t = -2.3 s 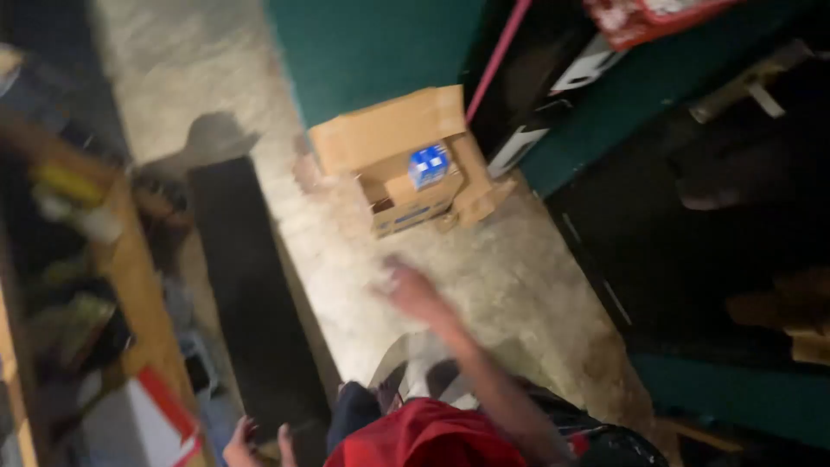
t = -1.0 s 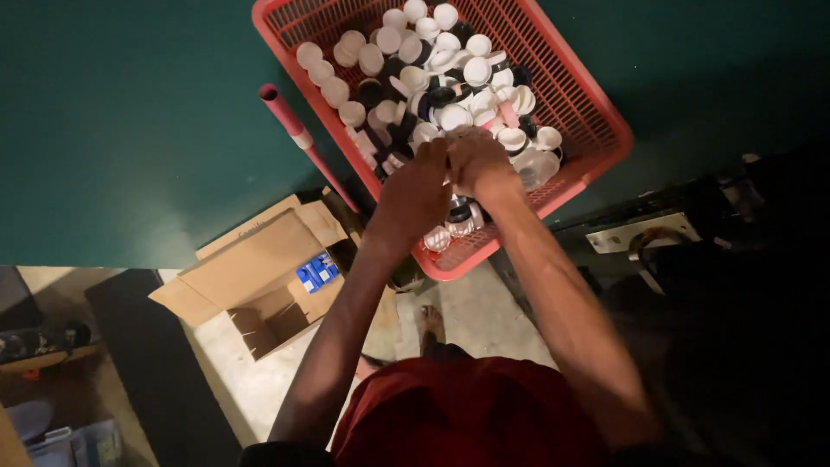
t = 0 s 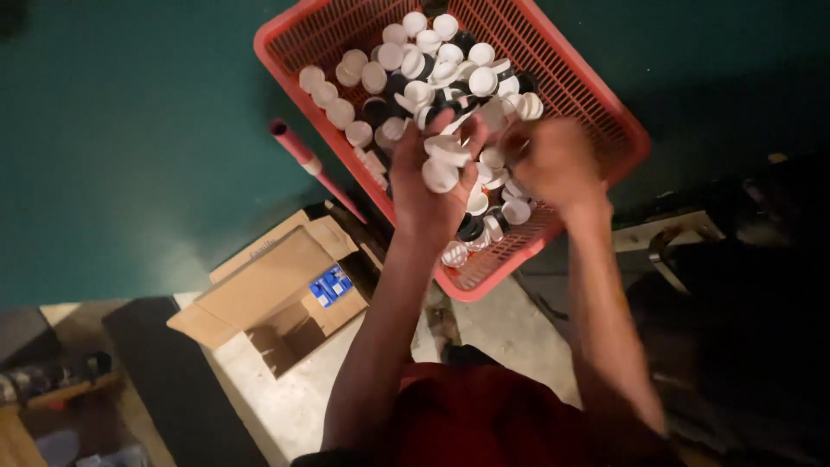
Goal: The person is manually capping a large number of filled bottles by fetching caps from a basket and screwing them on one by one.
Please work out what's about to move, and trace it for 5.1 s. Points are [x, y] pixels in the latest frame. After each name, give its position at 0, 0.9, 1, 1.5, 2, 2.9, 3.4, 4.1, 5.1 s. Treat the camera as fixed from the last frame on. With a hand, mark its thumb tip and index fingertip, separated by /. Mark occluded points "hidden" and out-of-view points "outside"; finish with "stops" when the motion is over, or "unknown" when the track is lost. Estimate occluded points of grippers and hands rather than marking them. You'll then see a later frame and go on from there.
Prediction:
handful of white bottle caps: [444, 161] [368, 146] [366, 148] [398, 142] [441, 137] [449, 146] [469, 148] [467, 164] [466, 168]
left hand: [415, 122]/[452, 115] [358, 109]/[379, 97] [357, 109]/[376, 98] [389, 96]/[402, 94] [445, 86]/[458, 84] [445, 118]/[452, 125] [460, 124]/[465, 114] [460, 126]/[465, 120] [460, 128]/[464, 127]
right hand: [512, 151]/[500, 145] [409, 154]/[435, 149] [412, 162]/[420, 122] [494, 97]/[481, 81] [457, 102]/[440, 116] [454, 133]/[453, 133] [485, 118]/[484, 124] [561, 124]/[513, 118] [482, 111]/[492, 92]

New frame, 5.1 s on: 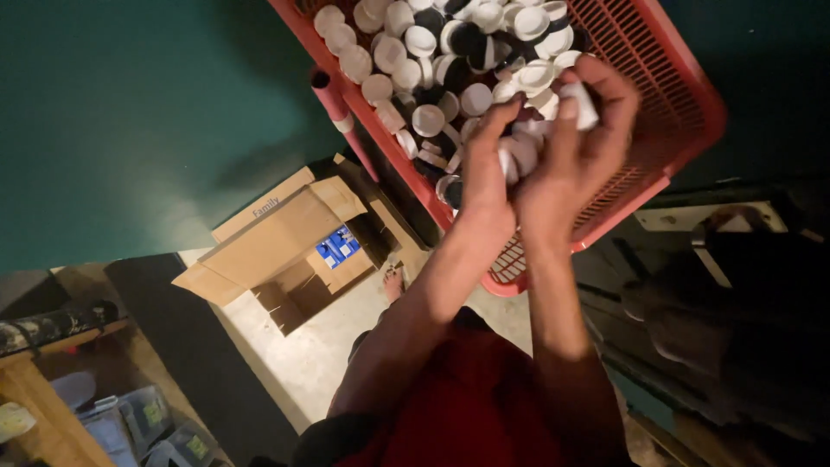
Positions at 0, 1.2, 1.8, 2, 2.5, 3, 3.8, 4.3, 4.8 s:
handful of white bottle caps: [517, 153] [330, 199] [355, 180] [355, 183] [347, 192] [409, 160] [381, 176] [365, 182] [344, 233]
left hand: [516, 104]/[519, 102] [300, 163]/[314, 163] [327, 142]/[337, 138] [329, 136]/[341, 141] [323, 148]/[337, 152] [447, 154]/[407, 108] [399, 156]/[383, 128] [396, 178]/[361, 130] [339, 203]/[336, 189]
right hand: [570, 99]/[583, 73] [334, 103]/[340, 88] outside [362, 2]/outside [371, 8]/[383, 19] outside outside [406, 4]/outside outside

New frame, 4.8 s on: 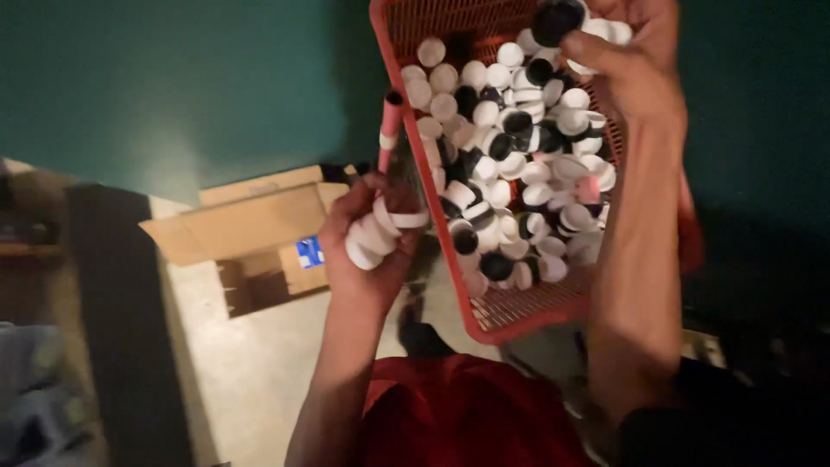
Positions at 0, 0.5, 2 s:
handful of white bottle caps: [376, 235] outside outside
left hand: [382, 207]/[385, 195] outside outside
right hand: [567, 46]/outside [580, 176]/[605, 178] outside

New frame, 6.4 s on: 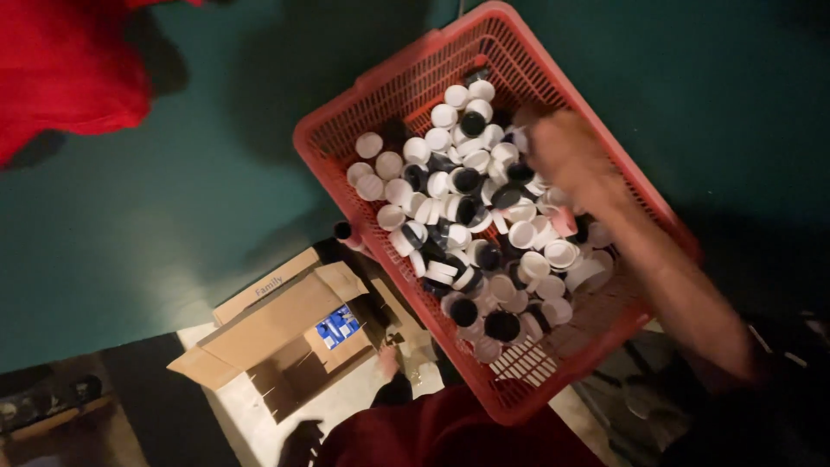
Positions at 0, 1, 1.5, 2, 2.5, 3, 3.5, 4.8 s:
handful of white bottle caps: hidden [444, 178] [380, 195] [417, 209] [376, 203] [384, 204] [381, 220] [439, 257]
right hand: [530, 164]/[527, 156] [434, 163]/[418, 147] [443, 142]/[449, 133] [393, 211]/[400, 192] [434, 223]/[434, 216] [493, 180]/[493, 191] [437, 229]/[451, 217] [500, 242]/[502, 251]

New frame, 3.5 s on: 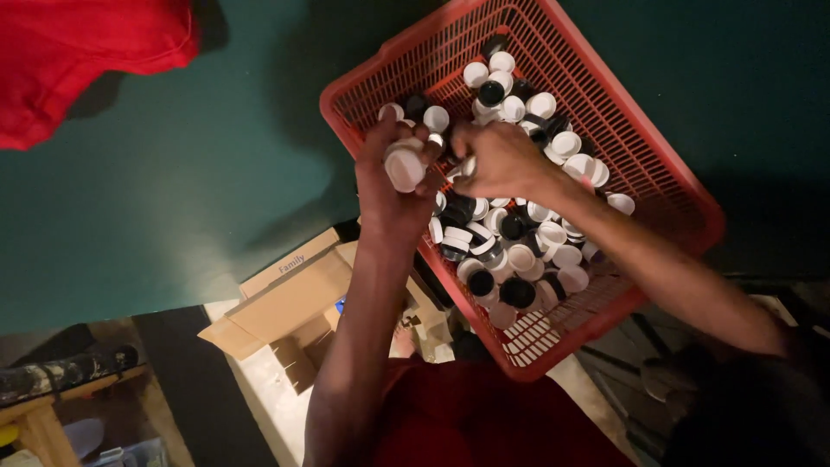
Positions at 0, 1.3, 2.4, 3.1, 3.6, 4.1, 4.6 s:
handful of white bottle caps: [406, 165] [453, 204] outside outside outside outside outside
left hand: [389, 114]/[411, 130] [488, 172]/[484, 174] outside outside outside outside outside
right hand: [458, 186]/[472, 175] [520, 204]/[522, 213] outside outside outside outside outside

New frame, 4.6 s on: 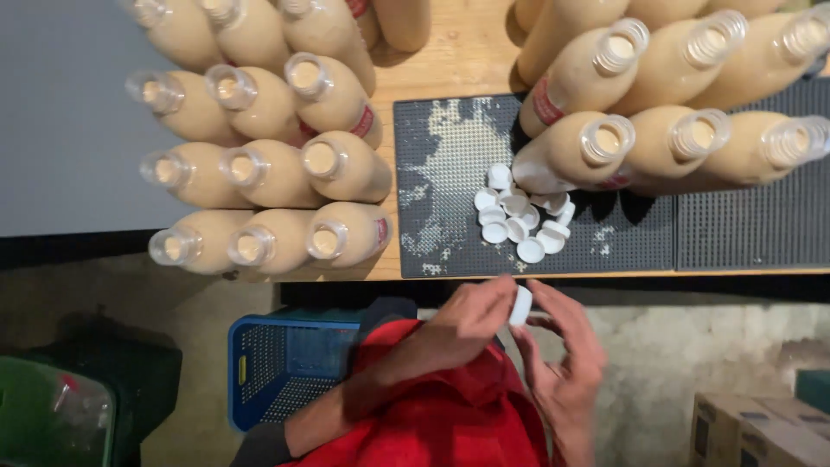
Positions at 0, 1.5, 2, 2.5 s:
white bottle cap: [520, 306] hidden hidden outside
left hand: [513, 292]/[502, 311] outside outside outside

